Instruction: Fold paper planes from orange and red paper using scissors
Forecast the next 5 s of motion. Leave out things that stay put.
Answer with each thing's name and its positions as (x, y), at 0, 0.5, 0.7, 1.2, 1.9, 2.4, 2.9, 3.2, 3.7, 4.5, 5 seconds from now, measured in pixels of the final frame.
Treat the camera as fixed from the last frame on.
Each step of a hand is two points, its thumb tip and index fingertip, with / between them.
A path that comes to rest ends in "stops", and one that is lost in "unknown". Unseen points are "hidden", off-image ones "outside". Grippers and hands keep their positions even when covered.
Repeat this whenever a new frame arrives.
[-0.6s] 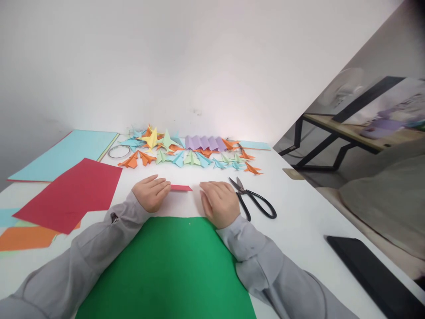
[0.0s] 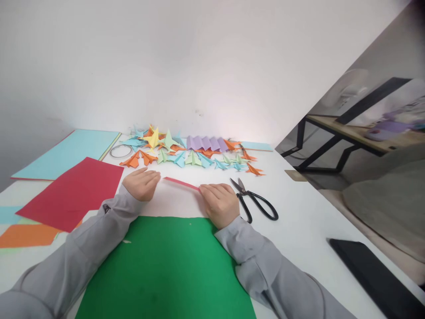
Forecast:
small folded red paper: (183, 184) (180, 183) (179, 185) (176, 193) (186, 220) (182, 214) (183, 213) (183, 214) (184, 216) (190, 210) (190, 216)
left hand: (153, 179)/(159, 179) (180, 183)/(178, 190) (170, 178)/(169, 181) (163, 172)/(162, 175) (181, 184)/(180, 189) (191, 200)/(178, 177) (201, 218)/(182, 182) (202, 216)/(183, 181) (194, 209)/(185, 181) (178, 204)/(177, 176) (177, 205)/(189, 201)
right hand: (206, 191)/(199, 189) (193, 205)/(187, 205) (190, 214)/(184, 214) (180, 228)/(181, 225) (195, 194)/(191, 207) (193, 194)/(193, 202) (195, 193)/(192, 203) (193, 195)/(192, 205) (193, 196)/(193, 201) (195, 192)/(195, 186) (196, 196)/(193, 189)

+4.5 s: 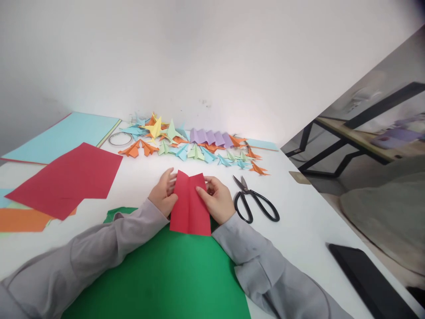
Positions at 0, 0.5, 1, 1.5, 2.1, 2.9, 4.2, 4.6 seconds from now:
small folded red paper: (190, 205) (189, 211) (189, 215) stops
left hand: (178, 197)/(179, 169) (177, 199)/(189, 195) (181, 203)/(192, 202) (181, 195)/(185, 187) (181, 184)/(186, 184) stops
right hand: (196, 186)/(197, 181) (197, 191)/(194, 183) (197, 194)/(191, 186) (198, 195)/(189, 188) (200, 193)/(189, 189) (197, 197)/(187, 195) (195, 199)/(187, 198) (195, 198)/(187, 198)

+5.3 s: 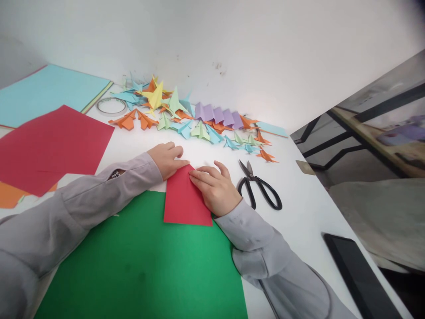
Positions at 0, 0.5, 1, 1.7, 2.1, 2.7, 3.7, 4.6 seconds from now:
left hand: (180, 164)/(187, 163) (179, 164)/(183, 161) (179, 165)/(189, 164) (178, 164)/(188, 165) (179, 164)/(186, 162) (179, 165)/(188, 164) (181, 188)/(190, 179) (180, 183)/(189, 180)

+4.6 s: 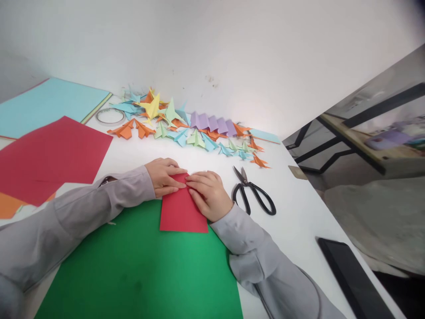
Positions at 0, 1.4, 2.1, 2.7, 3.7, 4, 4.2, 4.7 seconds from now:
small folded red paper: (183, 205) (183, 205) (181, 209) (180, 208) (178, 188) (179, 193) stops
left hand: (177, 190)/(185, 187) (178, 191)/(184, 190) (180, 184)/(188, 176) (179, 184)/(182, 171) (173, 170)/(180, 153) (176, 179)/(185, 173) (173, 182)/(183, 177) (172, 184)/(182, 180)
right hand: (190, 189)/(183, 183) (186, 199)/(185, 183) (190, 202)/(187, 192) (195, 199)/(193, 199) (182, 185)/(183, 169) (182, 185)/(183, 166) (182, 185)/(183, 165) unknown

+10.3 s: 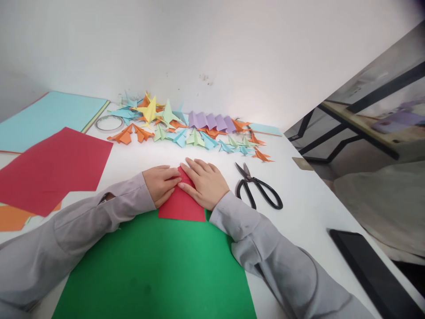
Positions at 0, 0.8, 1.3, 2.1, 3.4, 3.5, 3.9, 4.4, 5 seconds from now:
small folded red paper: (181, 196) (182, 196) (183, 196) (184, 196) (183, 198) (184, 197) (182, 194) (182, 205) (183, 212)
left hand: (175, 186)/(183, 182) (183, 179)/(182, 177) (179, 174)/(182, 174) (178, 176)/(183, 172) (179, 179)/(184, 169) (178, 178)/(178, 168) (180, 170)/(175, 157) (183, 172)/(181, 171) (183, 172)/(180, 176)
right hand: (178, 184)/(181, 164) (177, 186)/(182, 163) (185, 182)/(184, 170) (185, 182)/(183, 172) (183, 181)/(187, 173) (183, 180)/(187, 173) (190, 170)/(188, 168) (182, 173)/(181, 180) (178, 178)/(181, 184)

